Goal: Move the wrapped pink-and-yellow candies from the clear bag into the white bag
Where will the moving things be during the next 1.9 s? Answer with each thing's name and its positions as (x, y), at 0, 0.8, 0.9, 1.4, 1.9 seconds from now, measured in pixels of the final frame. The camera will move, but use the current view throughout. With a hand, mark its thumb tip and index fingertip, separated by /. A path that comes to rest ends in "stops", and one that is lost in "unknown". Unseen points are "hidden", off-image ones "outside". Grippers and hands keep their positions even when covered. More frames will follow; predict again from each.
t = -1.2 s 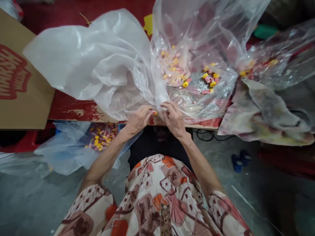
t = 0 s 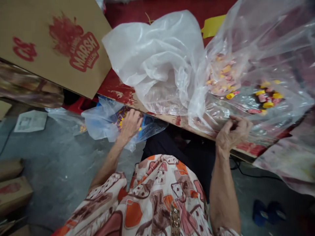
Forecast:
white plastic bag: (157, 64) (157, 64) (157, 64) (159, 74) (158, 68)
left hand: (142, 116)/(141, 115) (158, 97)/(163, 92) (160, 100)/(164, 96) (127, 38)/(110, 34) (116, 31)/(118, 31)
right hand: (230, 123)/(228, 118) (220, 104)/(225, 95) (190, 83)/(190, 74) (199, 16)/(201, 17) unknown

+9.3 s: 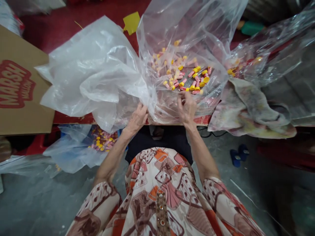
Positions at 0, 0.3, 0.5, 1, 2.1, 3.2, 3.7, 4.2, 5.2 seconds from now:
white plastic bag: (98, 75) (98, 75) (98, 75) (98, 75) (98, 75) (98, 75) (98, 75) (89, 83) (95, 82)
small pink-and-yellow candy: hidden hidden (189, 91) (149, 107) (138, 109) hidden hidden hidden hidden
small pink-and-yellow candy: hidden hidden hidden hidden hidden (169, 102) (168, 101) (176, 98) hidden
left hand: (145, 114)/(146, 114) (144, 114)/(146, 113) (141, 114)/(143, 113) (122, 99)/(123, 95) (133, 116)/(133, 116) (113, 121)/(114, 119) (137, 103)/(137, 98) (127, 100)/(126, 98) (133, 111)/(136, 111)
right hand: (178, 97)/(175, 94) (182, 89)/(184, 83) (183, 91)/(183, 88) (146, 108)/(149, 106) (144, 112)/(137, 106) (165, 106)/(166, 102) (169, 103)/(169, 103) (174, 100)/(172, 98) (174, 105)/(170, 104)

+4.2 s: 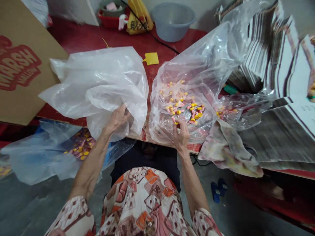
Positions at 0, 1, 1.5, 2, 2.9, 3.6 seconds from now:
white plastic bag: (103, 88) (110, 90) (114, 99) (114, 91) (114, 78) (121, 83)
left hand: (131, 113)/(131, 110) (134, 124)/(136, 124) (132, 127)/(134, 126) unknown
right hand: (175, 124)/(172, 122) (175, 129)/(171, 126) (180, 135)/(176, 133) (177, 134)/(174, 133) (175, 131)/(172, 126) (178, 134)/(177, 124)

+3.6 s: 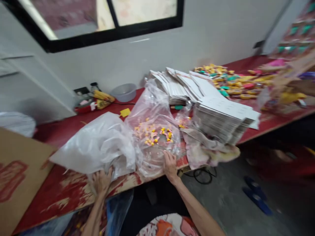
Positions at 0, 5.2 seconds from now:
right hand: (166, 159)/(160, 150) (138, 138)/(135, 135)

